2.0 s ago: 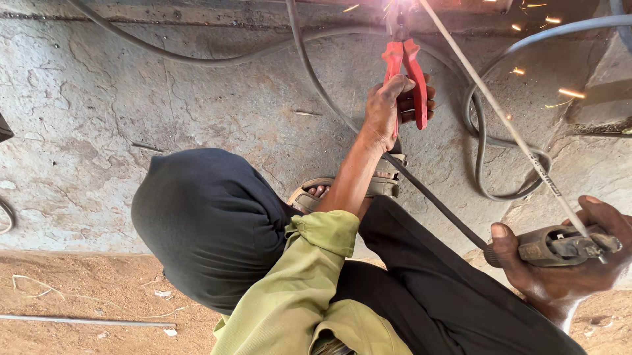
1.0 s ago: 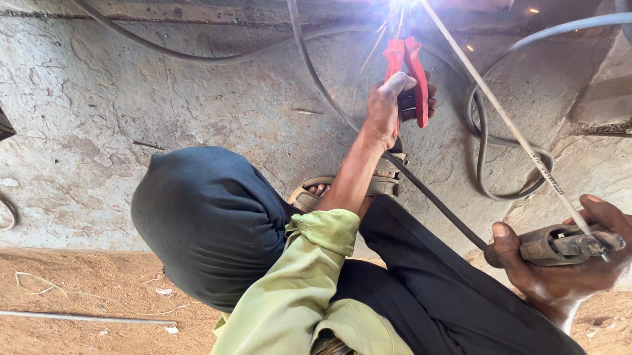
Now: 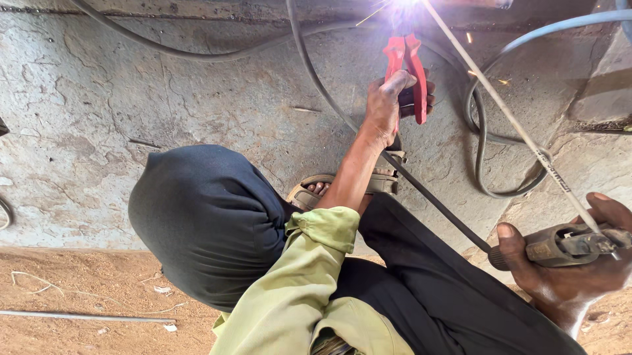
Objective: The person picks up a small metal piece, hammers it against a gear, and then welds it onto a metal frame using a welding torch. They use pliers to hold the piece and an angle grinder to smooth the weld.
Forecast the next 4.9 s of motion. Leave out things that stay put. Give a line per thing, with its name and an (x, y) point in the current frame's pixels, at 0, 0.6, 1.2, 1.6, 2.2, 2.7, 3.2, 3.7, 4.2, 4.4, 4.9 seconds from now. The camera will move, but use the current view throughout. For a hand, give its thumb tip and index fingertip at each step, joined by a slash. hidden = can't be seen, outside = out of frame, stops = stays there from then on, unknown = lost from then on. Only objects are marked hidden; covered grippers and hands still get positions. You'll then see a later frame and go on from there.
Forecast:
red-handled pliers: (403, 56) (403, 57) (404, 57) (405, 59) (394, 57) (466, 4) (501, 79) (529, 97) outside outside outside
welding electrode holder with rod: (561, 247) (561, 246) (566, 248) (567, 247) (590, 243) (569, 93) (541, 93) (523, 92) stops
left hand: (407, 77)/(425, 74) (410, 78)/(419, 79) (412, 78)/(420, 80) (411, 78)/(421, 81) (400, 82)/(389, 83) (429, 49)/(418, 8) (437, 120)/(469, 124) (487, 155)/(455, 127) outside outside outside
right hand: (507, 232)/(593, 210) (513, 232)/(591, 208) (514, 236)/(600, 222) (521, 238)/(605, 218) (549, 223)/outside (527, 105)/(599, 84) (506, 116)/(552, 106) (550, 224)/(572, 213) unknown

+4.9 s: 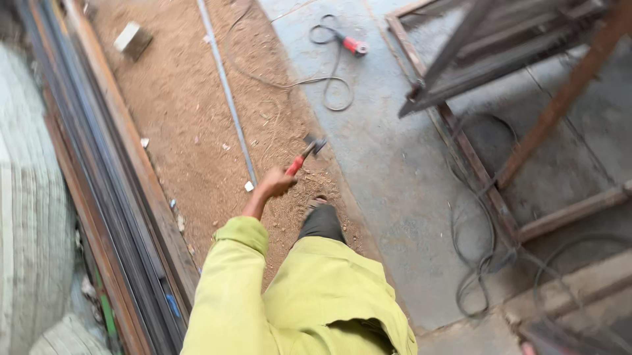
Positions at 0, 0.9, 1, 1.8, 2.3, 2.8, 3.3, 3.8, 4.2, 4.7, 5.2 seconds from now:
red-handled pliers: (296, 165) outside outside outside outside (354, 0) outside outside outside outside (351, 2)
small metal hinge piece: (315, 144) outside outside outside outside outside outside outside outside outside (361, 5)
red and black angle grinder: (352, 45) (352, 45) (352, 45) (352, 45) (352, 45) (356, 52) (346, 28) outside (350, 5) (344, 18) (340, 17)
left hand: (295, 180)/(293, 181) (215, 3)/(219, 4) outside outside outside outside/(353, 1) outside outside/(333, 15) (326, 2)/(339, 8) outside outside/(346, 0)
right hand: (424, 319)/(427, 338) (302, 75)/(310, 87) (304, 63)/(311, 74) outside (342, 42)/(332, 49) (356, 55)/(358, 63) (340, 35)/(346, 40) (349, 2)/(353, 13) (349, 20)/(350, 28) (340, 25)/(346, 31) (335, 22)/(340, 32)

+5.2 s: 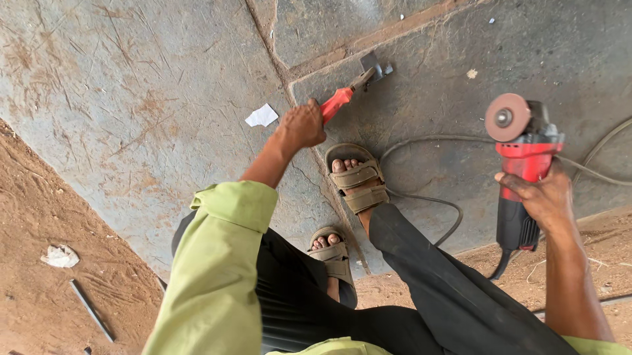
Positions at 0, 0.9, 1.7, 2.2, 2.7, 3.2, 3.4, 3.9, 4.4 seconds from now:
small metal hinge piece: (374, 68) (370, 86) (368, 79) (368, 80) (370, 78) (375, 80) (378, 80) (373, 81) (372, 81)
red and black angle grinder: (523, 173) (448, 120) (439, 116) (436, 115) (435, 111) (435, 113) (444, 124) (438, 124) (435, 115)
left hand: (319, 126)/(313, 109) (307, 114)/(300, 93) (314, 114)/(306, 96) (323, 118)/(309, 97) (322, 114)/(312, 98) (325, 114)/(314, 97) (320, 112)/(311, 93) (316, 126)/(306, 104) (319, 116)/(310, 101)
right hand: (499, 177)/(520, 157) (437, 135)/(464, 83) (429, 130)/(456, 86) (428, 127)/(454, 86) (428, 124)/(460, 86) (426, 124)/(455, 88) (432, 133)/(453, 100) (424, 135)/(455, 98) (425, 127)/(453, 92)

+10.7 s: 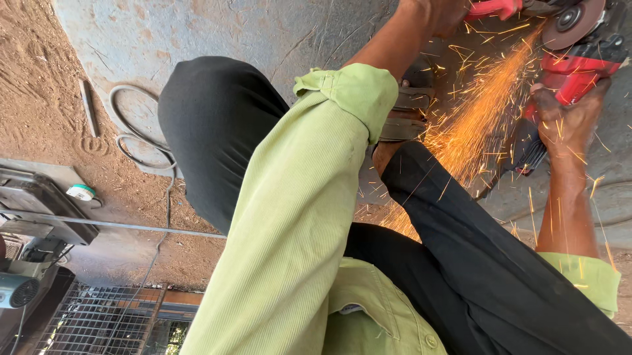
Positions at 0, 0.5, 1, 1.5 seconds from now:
red-handled pliers: (499, 7) (493, 9) (487, 11) (480, 13)
red and black angle grinder: (570, 81) (570, 76) (575, 92) (576, 132)
right hand: (537, 97)/(580, 72) (541, 94)/(584, 66) (552, 98)/(593, 73) (558, 132)/(592, 118)

